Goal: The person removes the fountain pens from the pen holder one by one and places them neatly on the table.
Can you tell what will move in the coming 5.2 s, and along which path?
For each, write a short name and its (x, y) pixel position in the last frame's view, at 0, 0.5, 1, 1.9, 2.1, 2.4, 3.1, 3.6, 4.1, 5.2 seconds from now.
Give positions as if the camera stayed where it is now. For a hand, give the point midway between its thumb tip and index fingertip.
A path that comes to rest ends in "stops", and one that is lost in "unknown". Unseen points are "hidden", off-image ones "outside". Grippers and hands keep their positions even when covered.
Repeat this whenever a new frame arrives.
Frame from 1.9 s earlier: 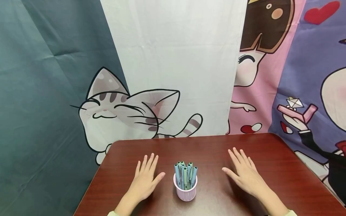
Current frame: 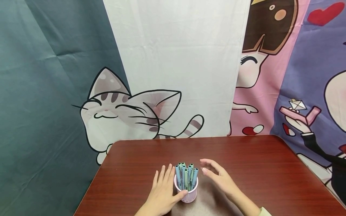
blue fountain pen: (194, 179) (194, 179) (194, 179) (194, 180) (196, 178) (198, 172) (206, 165) (209, 169) (210, 173) (208, 183)
right hand: (202, 167) (197, 170) (195, 172) (195, 172) (197, 168) (202, 160) (208, 149) (209, 151) (208, 156) (204, 166)

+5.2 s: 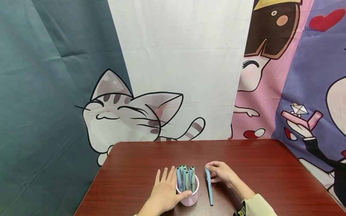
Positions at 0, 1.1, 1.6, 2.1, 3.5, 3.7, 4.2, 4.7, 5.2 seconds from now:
blue fountain pen: (209, 186) (206, 191) stops
right hand: (206, 168) (206, 176) (205, 177) (205, 169) (196, 170) (195, 170) (193, 170) stops

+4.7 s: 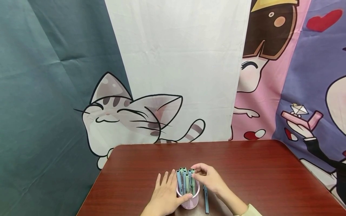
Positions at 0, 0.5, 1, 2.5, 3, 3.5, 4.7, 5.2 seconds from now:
green fountain pen: (194, 183) (194, 183) (195, 181) (206, 174) (213, 178) (218, 184) (221, 194) (220, 194)
right hand: (191, 174) (192, 175) (193, 170) (205, 156) (211, 159) (215, 165) (216, 178) (215, 179)

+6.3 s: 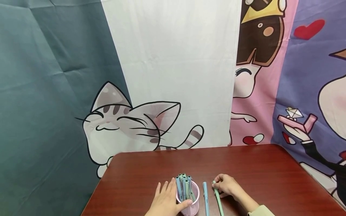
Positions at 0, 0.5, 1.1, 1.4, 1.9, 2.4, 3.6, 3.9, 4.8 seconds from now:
right hand: (214, 186) (213, 184) (207, 171) (203, 170) (198, 172) (194, 177) (189, 179) (188, 179) (188, 182)

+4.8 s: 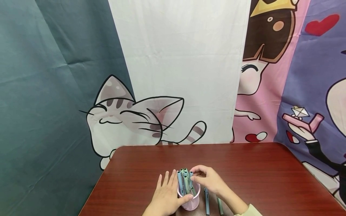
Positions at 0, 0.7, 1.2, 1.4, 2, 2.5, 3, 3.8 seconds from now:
blue fountain pen: (191, 181) (193, 179) (196, 181) (197, 180) (198, 178) (201, 172) (214, 173) (228, 176)
right hand: (190, 178) (193, 172) (195, 168) (196, 167) (199, 164) (205, 157) (215, 156) (226, 159)

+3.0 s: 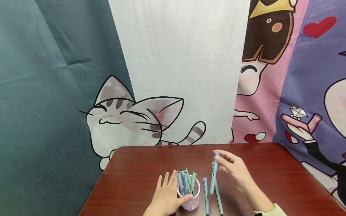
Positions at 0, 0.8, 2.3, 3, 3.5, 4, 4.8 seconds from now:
blue fountain pen: (214, 173) (227, 176) (233, 184) (235, 188) (234, 193) (233, 195) (232, 196)
right hand: (215, 156) (225, 159) (229, 167) (229, 172) (227, 177) (228, 180) (226, 182)

